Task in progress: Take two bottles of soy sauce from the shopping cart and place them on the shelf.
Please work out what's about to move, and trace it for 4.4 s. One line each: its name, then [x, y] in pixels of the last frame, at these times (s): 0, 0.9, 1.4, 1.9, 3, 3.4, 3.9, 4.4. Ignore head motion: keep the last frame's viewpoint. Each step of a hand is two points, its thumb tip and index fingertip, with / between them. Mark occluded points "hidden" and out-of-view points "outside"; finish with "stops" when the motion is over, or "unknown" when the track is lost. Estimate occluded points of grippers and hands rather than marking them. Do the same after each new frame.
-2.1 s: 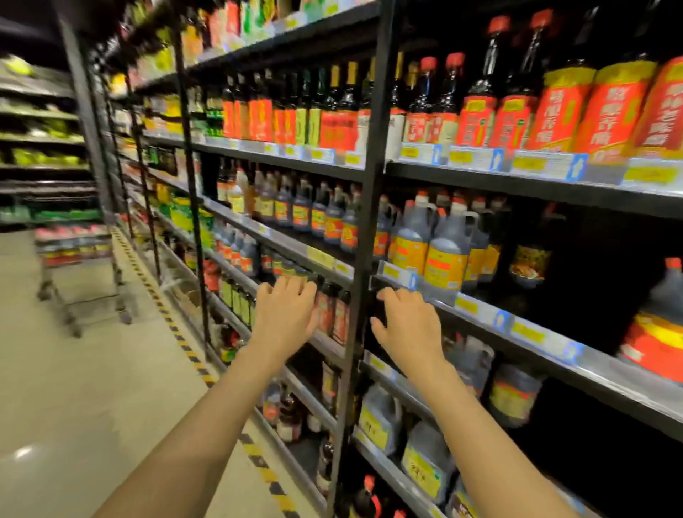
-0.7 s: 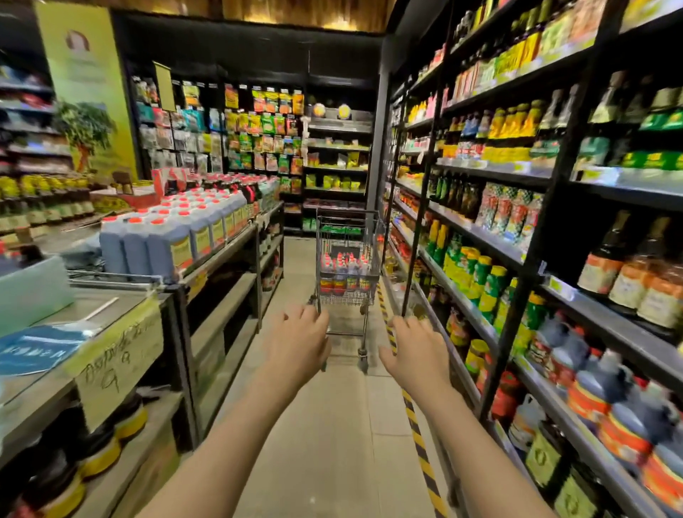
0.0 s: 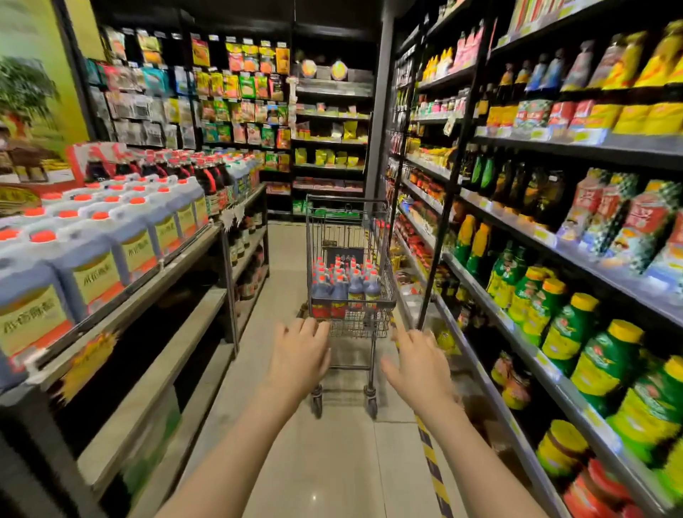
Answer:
soy sauce jug with red and yellow label: [321, 297] [321, 297] [321, 297] [321, 300] [329, 300] [331, 296] [340, 265] [351, 213]
soy sauce jug with red and yellow label: [339, 297] [339, 297] [339, 297] [339, 299] [350, 302] [350, 297] [361, 264] [377, 210]
left hand: [321, 366]/[317, 345] [334, 291]/[331, 280] [329, 289]/[325, 290] [327, 302]/[311, 300] [337, 307]/[319, 299] [341, 298]/[324, 297] [346, 262]/[334, 261] [355, 203]/[345, 210]
right hand: [381, 351]/[393, 331] [355, 276]/[360, 271] [345, 289]/[351, 286] [333, 305]/[346, 301] [343, 309]/[353, 301] [342, 300]/[353, 300] [355, 264]/[364, 264] [376, 206]/[379, 206]

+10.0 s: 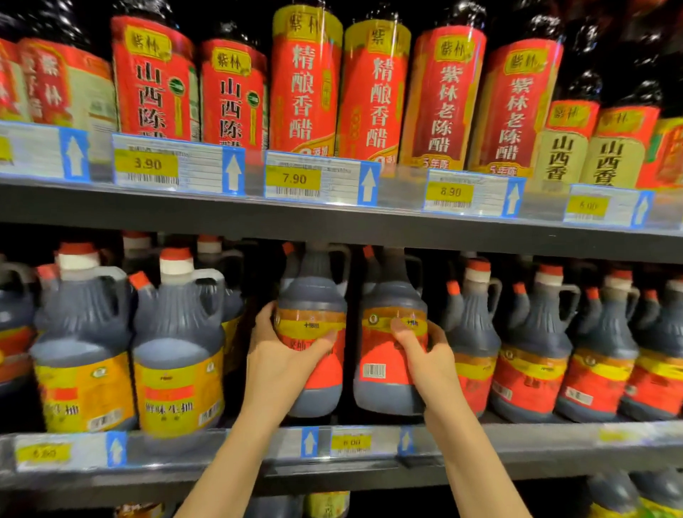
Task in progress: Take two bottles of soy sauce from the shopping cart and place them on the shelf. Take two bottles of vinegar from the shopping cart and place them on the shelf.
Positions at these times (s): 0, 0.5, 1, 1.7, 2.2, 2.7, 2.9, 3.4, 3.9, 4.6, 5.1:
left hand: [329, 332]/[276, 295] [336, 350]/[284, 305] [332, 370]/[258, 326] [331, 365]/[261, 317] [240, 478]/[224, 449] unknown
right hand: [390, 322]/[409, 313] [362, 357]/[399, 318] [361, 374]/[416, 330] [360, 369]/[422, 323] [378, 475]/[405, 433] outside unknown

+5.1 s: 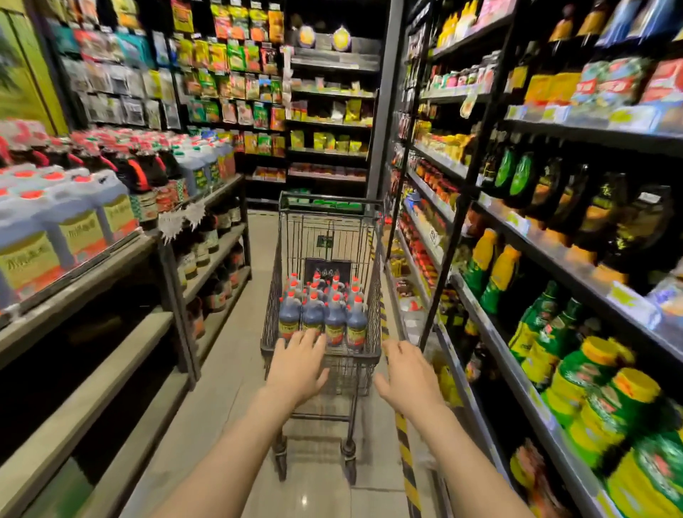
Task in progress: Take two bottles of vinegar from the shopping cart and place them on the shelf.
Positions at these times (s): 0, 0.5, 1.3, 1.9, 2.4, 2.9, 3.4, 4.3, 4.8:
vinegar jug with pale yellow label: [335, 321] [335, 321] [335, 321] [334, 320] [334, 324] [326, 329] [325, 330] [317, 277] [323, 245]
vinegar jug with pale yellow label: [356, 324] [356, 324] [356, 324] [358, 326] [358, 326] [350, 331] [349, 337] [344, 284] [354, 253]
left hand: [330, 362]/[324, 328] [306, 335]/[302, 316] [335, 334]/[329, 326] [340, 325]/[324, 325] [344, 331]/[324, 324] [336, 336]/[319, 333] [333, 335]/[317, 331] [326, 278]/[309, 282] [330, 245]/[318, 238]
right hand: [374, 366]/[383, 342] [342, 317]/[349, 305] [348, 329]/[364, 323] [343, 331]/[367, 328] [345, 330]/[364, 330] [337, 337]/[356, 338] [337, 340]/[356, 339] [329, 283]/[352, 288] [339, 248]/[368, 251]

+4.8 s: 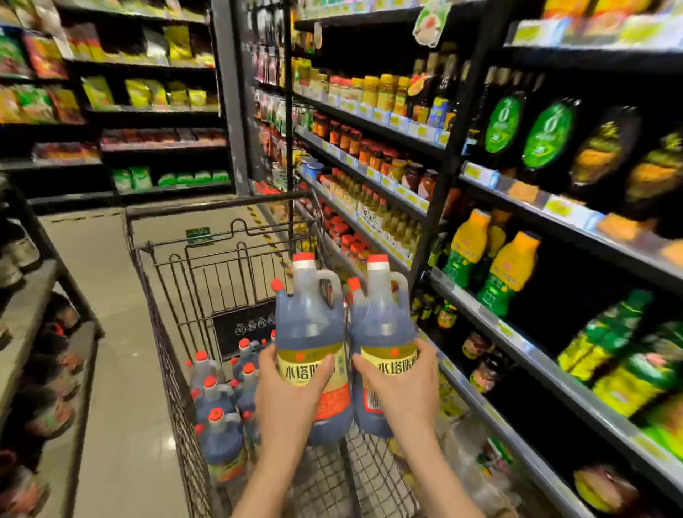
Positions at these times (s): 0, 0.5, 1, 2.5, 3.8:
vinegar jug with pale yellow label: [311, 358] outside hidden hidden hidden
vinegar jug with pale yellow label: [382, 350] outside hidden hidden hidden
left hand: [332, 356]/[288, 339] outside/[672, 477] unknown
right hand: [353, 357]/[403, 335] outside unknown

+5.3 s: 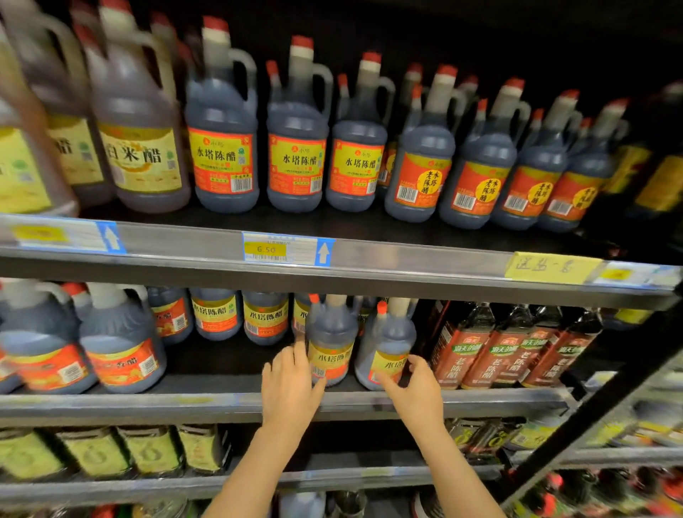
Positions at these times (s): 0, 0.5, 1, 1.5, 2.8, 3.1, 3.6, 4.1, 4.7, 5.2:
vinegar jug with pale yellow label: [330, 342] [335, 361] [335, 361] hidden hidden hidden hidden hidden hidden hidden
vinegar jug with pale yellow label: [387, 347] [403, 372] [403, 372] hidden hidden hidden hidden hidden hidden hidden
left hand: [327, 368]/[300, 329] [269, 462]/[252, 404] unknown
right hand: [378, 371]/[403, 355] [392, 469]/[413, 413] unknown

